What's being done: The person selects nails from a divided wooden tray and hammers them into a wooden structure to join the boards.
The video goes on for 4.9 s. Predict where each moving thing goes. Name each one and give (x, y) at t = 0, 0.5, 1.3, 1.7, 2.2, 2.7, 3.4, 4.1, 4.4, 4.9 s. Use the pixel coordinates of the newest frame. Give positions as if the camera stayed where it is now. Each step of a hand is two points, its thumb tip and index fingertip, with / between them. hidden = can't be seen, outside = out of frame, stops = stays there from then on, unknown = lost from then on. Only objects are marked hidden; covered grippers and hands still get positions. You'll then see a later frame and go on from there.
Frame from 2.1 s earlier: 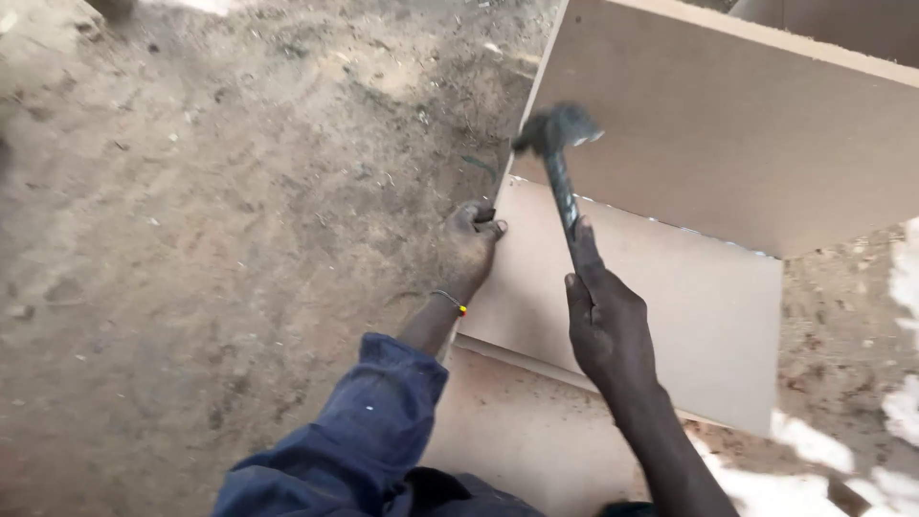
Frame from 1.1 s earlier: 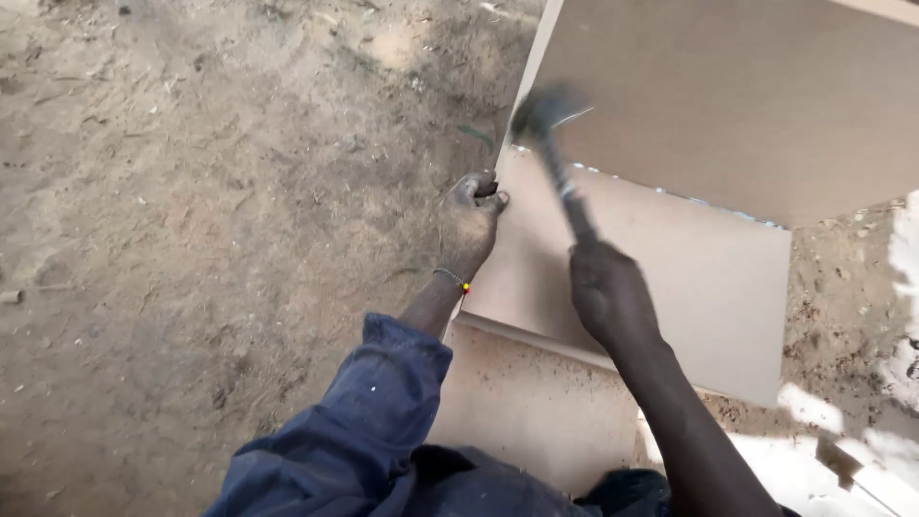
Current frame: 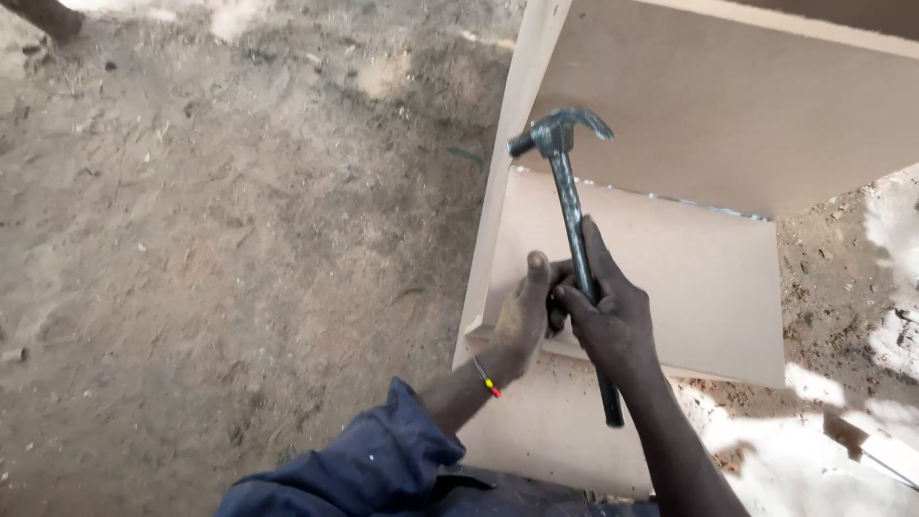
metal claw hammer: (573, 218) (561, 241) (685, 343) (619, 339) (644, 374) (631, 387) (618, 401) (594, 392) (610, 389) (611, 374)
small dark nail: hidden hidden hidden (565, 375) (497, 301) (508, 302) (525, 316) (519, 322) stops
left hand: (536, 252)/(590, 278) (522, 277)/(575, 282) (640, 425)/(632, 431) (563, 351)/(559, 351) (495, 293)/(498, 289) (508, 295)/(512, 292) (526, 312)/(528, 304) (525, 320)/(523, 318) (518, 321)/(516, 307) (493, 323)/(491, 313)
right hand: (568, 288)/(586, 224) (558, 310)/(575, 238) (666, 425)/(701, 347) (614, 403)/(633, 341) (649, 438)/(660, 374) (639, 455)/(648, 392) (633, 470)/(638, 408) (622, 469)/(614, 427) (636, 473)/(634, 419) (649, 460)/(644, 394)

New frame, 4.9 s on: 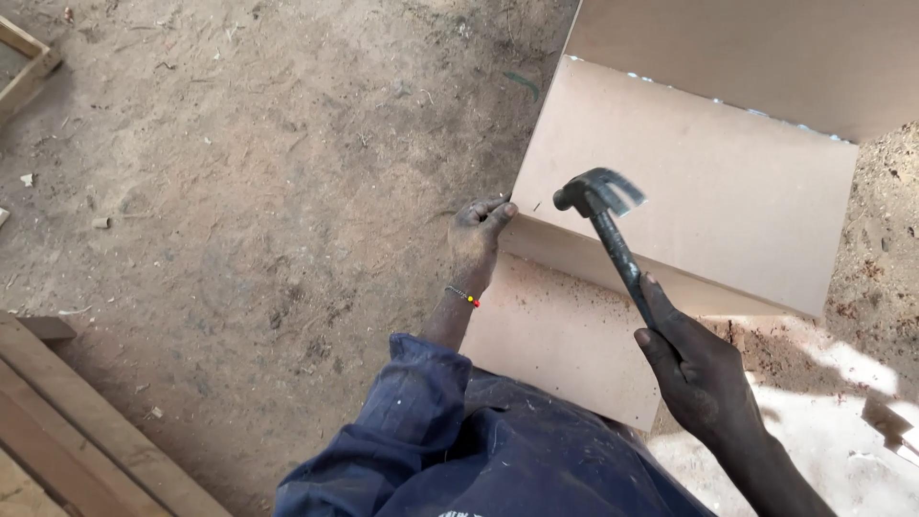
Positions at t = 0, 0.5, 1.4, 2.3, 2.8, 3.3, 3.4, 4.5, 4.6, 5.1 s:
metal claw hammer: (622, 256) (613, 290) (612, 297) (624, 224) (638, 217) (633, 253) (591, 240) (647, 267) (656, 271) (723, 261)
left hand: (513, 202)/(514, 199) (510, 203)/(511, 194) (511, 201)/(512, 197) (513, 202)/(516, 202) (511, 203)/(510, 198) (509, 204)/(507, 207) (514, 203)/(511, 207) (666, 352)/(667, 335) (676, 357)/(671, 339) (672, 353)/(656, 350)
right hand: (645, 339)/(653, 278) (662, 319)/(637, 277) (655, 327)/(633, 289) (649, 293)/(654, 230) (648, 296)/(656, 242) (625, 309)/(634, 292) (611, 306)/(610, 287) (649, 337)/(667, 283) (653, 340)/(674, 286) (703, 335)/(735, 282)

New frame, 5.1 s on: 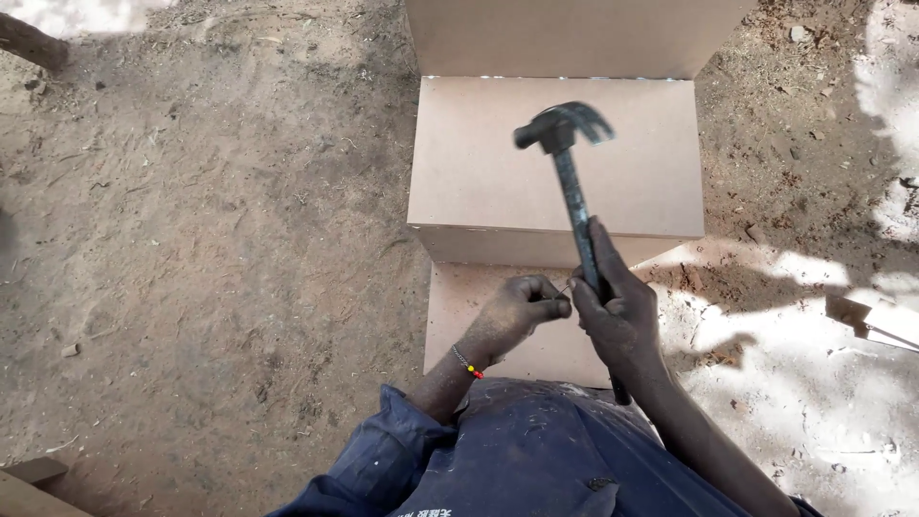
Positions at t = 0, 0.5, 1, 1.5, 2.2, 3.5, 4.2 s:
metal claw hammer: (577, 213) (658, 227) (713, 340) (745, 297) (733, 308) (791, 88) (774, 91)
small dark nail: (564, 299) (612, 245) (629, 174) (626, 165) (639, 116) (699, 73) (700, 74)
left hand: (573, 306)/(562, 308) (614, 249)/(609, 255) (621, 182)/(615, 188) (619, 175)/(616, 177) (635, 114)/(627, 121) (687, 78)/(688, 80) (681, 81)/(686, 82)
right hand: (582, 281)/(594, 227) (655, 286)/(675, 241) (742, 370)/(734, 333) (780, 309)/(757, 286) (756, 330)/(755, 307) (790, 160)/(815, 101) (786, 157)/(785, 119)

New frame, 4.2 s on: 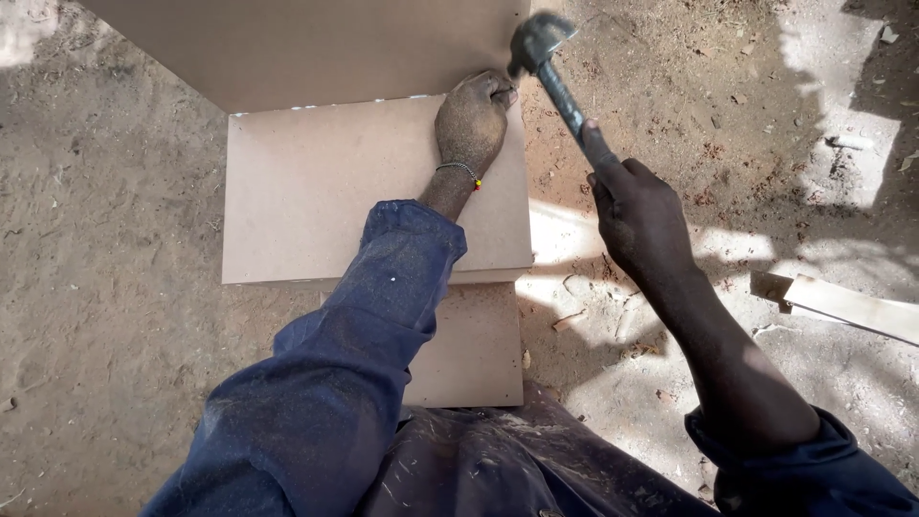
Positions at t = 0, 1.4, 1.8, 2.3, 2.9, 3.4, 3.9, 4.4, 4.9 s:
metal claw hammer: (569, 112) (592, 301) (603, 271) (586, 119) (631, 82) (568, 142) (549, 130) (593, 162) (549, 304)
left hand: (505, 94)/(512, 95) (490, 210)/(486, 203) (484, 201)/(478, 203) (480, 199)/(474, 192) (477, 198)/(472, 192) (478, 198)/(475, 191) (477, 197)/(474, 190) (495, 203)/(483, 198) (536, 307)/(560, 334)
right hand: (592, 184)/(586, 142) (584, 343)/(597, 315) (603, 314)/(613, 272) (583, 195)/(572, 180) (626, 175)/(636, 120) (577, 222)/(569, 200) (562, 196)/(557, 171) (579, 228)/(605, 178) (542, 365)/(564, 307)

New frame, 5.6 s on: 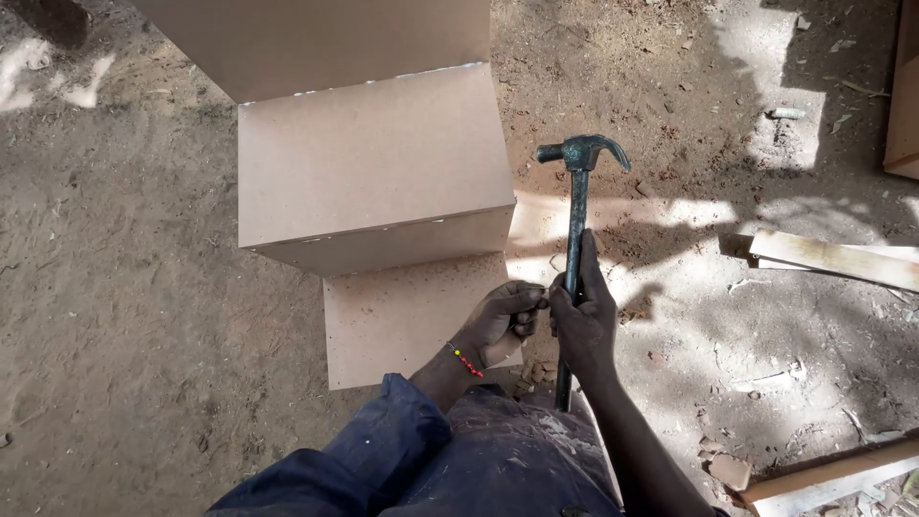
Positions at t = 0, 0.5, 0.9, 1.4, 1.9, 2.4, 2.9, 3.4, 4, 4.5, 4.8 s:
metal claw hammer: (576, 233) (591, 246) (582, 242) (562, 225) (569, 193) (583, 178) (551, 219) (539, 207) (608, 169) (532, 231) (583, 209)
small dark nail: (544, 297) (499, 209) (497, 186) (497, 189) (491, 196) stops
left hand: (539, 291)/(539, 292) (503, 199)/(503, 205) (491, 191)/(496, 189) (493, 192)/(498, 190) (482, 186)/(491, 175) (447, 155)/(464, 137) (491, 199)/(491, 196) (491, 196)/(491, 192) (442, 155)/(462, 134) (443, 133)/(454, 140) (436, 127)/(449, 144)
right hand: (557, 289)/(583, 238) (574, 295)/(604, 249) (582, 293)/(595, 248) (565, 270)/(573, 237) (587, 274)/(577, 246) (586, 267)/(584, 226) (571, 285)/(563, 249) (564, 268)/(552, 251) (576, 259)/(572, 231) (550, 291)/(545, 266) (577, 281)/(598, 227)

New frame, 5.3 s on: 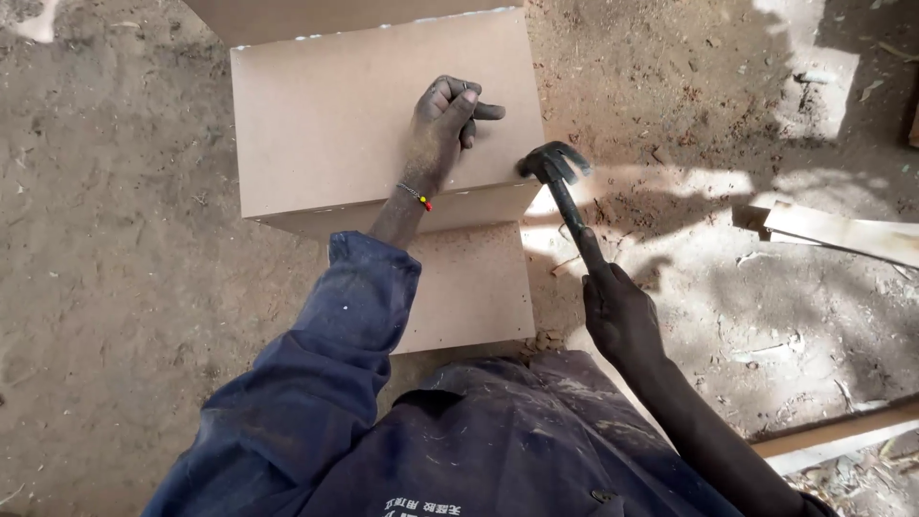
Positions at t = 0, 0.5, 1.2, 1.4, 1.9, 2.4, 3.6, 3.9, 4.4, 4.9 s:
metal claw hammer: (573, 223) (575, 217) (621, 186) (620, 151) (581, 129) (614, 139) (622, 123) (612, 143) (660, 112) (687, 117)
small dark nail: (472, 89) (500, 108) (541, 101) (551, 107) (548, 124) (543, 121) (538, 121) (541, 122) (533, 130) (533, 125)
left hand: (472, 91)/(476, 100) (501, 115)/(503, 111) (535, 107)/(536, 105) (544, 110)/(544, 107) (540, 119)/(541, 102) (537, 122)/(543, 105) (523, 126)/(539, 96) (529, 123)/(538, 98) (524, 123)/(533, 91) (458, 81)/(454, 57)
right hand: (588, 284)/(592, 228) (585, 277)/(579, 240) (617, 245)/(635, 193) (600, 202)/(603, 169) (545, 145)/(576, 150) (620, 200)/(632, 144) (641, 214)/(651, 145) (631, 217)/(630, 151) (650, 199)/(683, 126) (650, 199)/(707, 145)

